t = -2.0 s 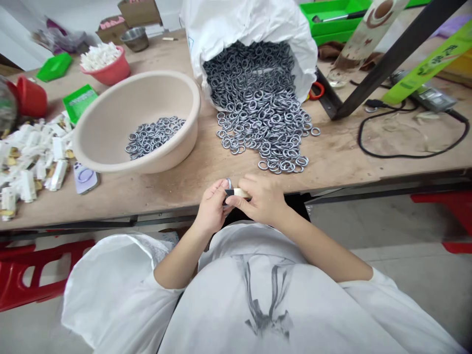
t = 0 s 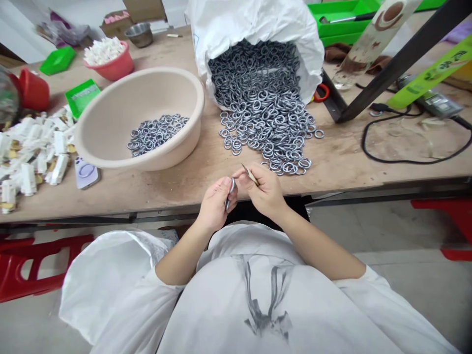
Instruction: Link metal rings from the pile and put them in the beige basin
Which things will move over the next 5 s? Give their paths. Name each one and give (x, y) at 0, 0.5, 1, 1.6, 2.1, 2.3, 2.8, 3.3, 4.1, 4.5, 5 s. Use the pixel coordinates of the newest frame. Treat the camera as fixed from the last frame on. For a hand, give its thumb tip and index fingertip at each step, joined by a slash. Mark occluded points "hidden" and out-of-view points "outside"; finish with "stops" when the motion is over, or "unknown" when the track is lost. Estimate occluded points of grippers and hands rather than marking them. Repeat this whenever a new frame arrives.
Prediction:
small knife with cream handle: (250, 174) (237, 189) (240, 157) (248, 150) (249, 174) (250, 176) (239, 186) (246, 162) (248, 174) (252, 176) (242, 192)
bunch of metal rings: (230, 193) (227, 191) (221, 192) (215, 188) (234, 192) (234, 192) (229, 194) (225, 197) (231, 187) (235, 192) (228, 196)
left hand: (234, 177)/(230, 193) (233, 176)/(227, 191) (230, 176)/(224, 193) (218, 172)/(218, 175) (240, 174)/(239, 189) (239, 174)/(237, 187) (234, 173)/(230, 188) (234, 182)/(230, 197) (236, 176)/(229, 185) (242, 182)/(238, 193) (236, 185)/(229, 194)
right hand: (237, 179)/(235, 184) (230, 193)/(246, 200) (235, 155)/(240, 159) (239, 152)/(242, 157) (237, 172)/(236, 179) (235, 178)/(234, 172) (231, 190)/(244, 196) (237, 165)/(243, 169) (235, 175)/(238, 179) (239, 178)/(242, 182) (233, 198)/(249, 204)

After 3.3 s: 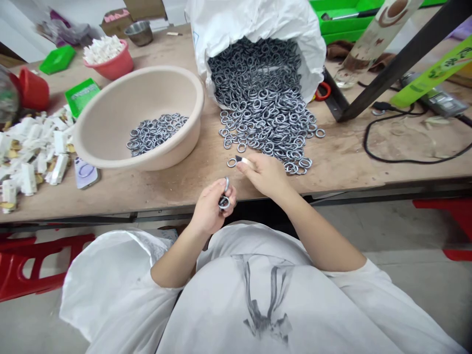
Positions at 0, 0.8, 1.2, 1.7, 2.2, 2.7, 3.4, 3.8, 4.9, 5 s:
small knife with cream handle: (246, 161) (247, 174) (251, 176) (241, 192) (242, 196) (259, 158) (265, 166) (267, 166) (259, 167) (262, 167)
bunch of metal rings: (224, 198) (230, 187) (234, 193) (227, 196) (228, 198) (152, 98) hidden hidden hidden hidden
left hand: (233, 182)/(229, 197) (235, 176)/(228, 185) (241, 182)/(237, 193) (235, 185)/(228, 194) (240, 192)/(232, 201) (163, 109)/(157, 105) (244, 127)/(235, 112) (237, 137)/(238, 137) (250, 167)/(246, 163) (251, 171)/(246, 169)
right hand: (236, 164)/(243, 169) (234, 175)/(237, 179) (238, 178)/(241, 182) (232, 198)/(249, 204) (233, 196)/(252, 205) (258, 161)/(267, 177) (261, 168)/(267, 177) (260, 168)/(267, 177) (249, 171)/(252, 170) (251, 170)/(253, 171)

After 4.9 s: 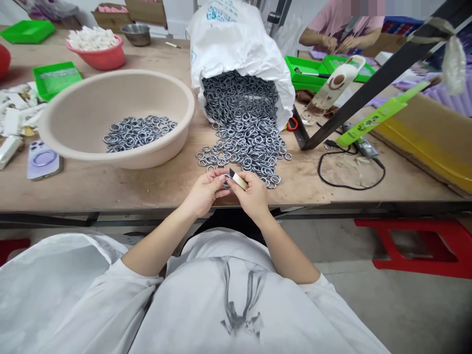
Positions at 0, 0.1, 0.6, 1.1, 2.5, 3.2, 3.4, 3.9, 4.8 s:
small knife with cream handle: (237, 178) (240, 178) (246, 183) (235, 195) (233, 194) (240, 190) (231, 197) (239, 180) (223, 172)
bunch of metal rings: (226, 182) (228, 184) (228, 185) (224, 185) (223, 188) (222, 192) (223, 193) (219, 198) (196, 193)
left hand: (230, 177)/(227, 173) (230, 180)/(227, 178) (232, 184)/(228, 186) (229, 181)/(223, 189) (231, 187)/(224, 191) (232, 194)/(227, 197) (231, 193)/(228, 193) (226, 197)/(225, 196) (203, 178)/(205, 187)
right hand: (229, 180)/(232, 180) (231, 180)/(232, 181) (237, 182)/(236, 185) (230, 198)/(234, 205) (227, 196)/(240, 207) (238, 190)/(246, 203) (225, 200)/(234, 208) (231, 183)/(240, 194) (208, 174)/(212, 182)

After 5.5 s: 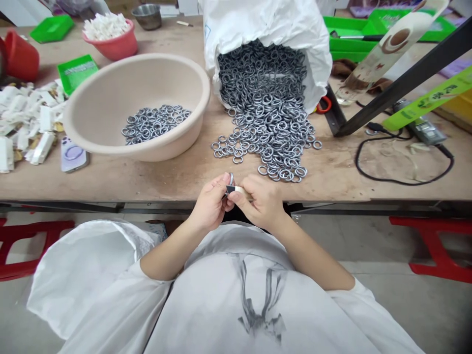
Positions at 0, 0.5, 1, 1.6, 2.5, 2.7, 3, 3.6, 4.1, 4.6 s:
small knife with cream handle: (237, 189) (236, 190) (250, 163) (245, 171) (240, 193) (238, 193) (233, 187) (238, 157) (244, 178) (240, 185)
bunch of metal rings: (229, 185) (229, 186) (230, 195) (224, 194) (228, 191) (228, 191) (225, 189) (212, 189) (232, 185) (232, 187)
left hand: (235, 172)/(229, 190) (235, 175)/(229, 191) (234, 184)/(228, 202) (227, 177)/(235, 187) (234, 175)/(231, 193) (235, 176)/(231, 194) (234, 177)/(228, 194) (223, 177)/(223, 178) (234, 173)/(235, 188) (239, 175)/(232, 188)
right hand: (232, 191)/(241, 198) (229, 192)/(245, 203) (239, 166)/(247, 177) (232, 172)/(236, 182) (230, 196)/(242, 202) (229, 196)/(244, 202) (231, 185)/(244, 197) (238, 162)/(237, 162) (233, 179)/(235, 175) (235, 188)/(238, 196)

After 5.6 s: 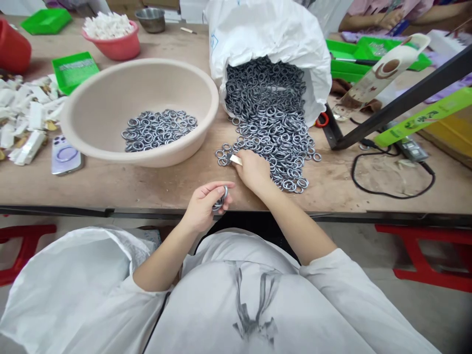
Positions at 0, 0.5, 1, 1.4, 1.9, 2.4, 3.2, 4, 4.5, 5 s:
small knife with cream handle: (235, 159) (255, 173) (252, 184) (247, 196) (242, 193) (229, 161) (249, 191) (250, 181) (220, 162) (247, 175)
bunch of metal rings: (220, 200) (228, 189) (238, 202) (237, 199) (233, 199) (213, 195) (233, 199) (241, 211) (206, 197) (229, 192)
left hand: (226, 187)/(231, 187) (243, 183)/(239, 191) (251, 188)/(242, 200) (246, 187)/(239, 196) (242, 189)/(235, 198) (219, 182)/(224, 180) (239, 185)/(236, 198) (247, 196)/(238, 213) (214, 183)/(215, 185) (243, 187)/(239, 194)
right hand: (236, 162)/(235, 159) (241, 174)/(246, 187) (247, 188)/(243, 189) (243, 200)/(251, 207) (239, 195)/(248, 205) (229, 165)/(229, 161) (236, 197)/(238, 190) (247, 185)/(253, 201) (222, 165)/(221, 161) (239, 180)/(241, 185)

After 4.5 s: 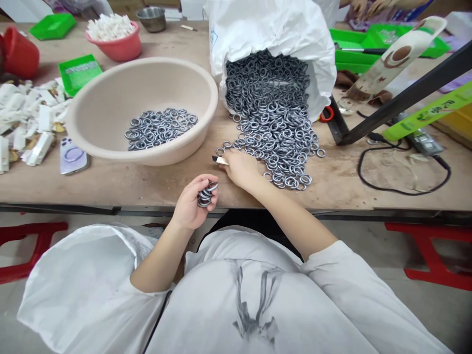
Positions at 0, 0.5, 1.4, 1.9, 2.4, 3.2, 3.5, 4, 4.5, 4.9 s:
small knife with cream handle: (221, 160) (246, 172) (252, 174) (278, 174) (280, 177) (284, 174) (283, 175) (288, 156) (276, 158) (260, 138)
bunch of metal rings: (206, 195) (228, 189) (244, 207) hidden hidden hidden hidden hidden hidden hidden
beige plastic basin: (142, 111) (142, 111) (142, 111) (142, 111) (128, 109) (135, 118) stops
single metal ring: hidden hidden hidden hidden hidden hidden hidden hidden (246, 150) (249, 136)
left hand: (213, 180)/(215, 183) (242, 184)/(239, 191) (247, 191)/(239, 207) (178, 114)/(175, 115) (215, 129)/(202, 119) (252, 157)/(243, 138) (252, 158)/(247, 141) (244, 154)/(249, 149) (247, 150)/(252, 148) (256, 138)/(256, 143)
right hand: (223, 163)/(222, 159) (239, 177)/(241, 182) (252, 179)/(254, 192) (277, 174)/(275, 184) (278, 175)/(275, 182) (281, 173)/(277, 182) (281, 174)/(277, 184) (289, 159)/(278, 159) (273, 158)/(266, 165) (249, 140)/(250, 140)

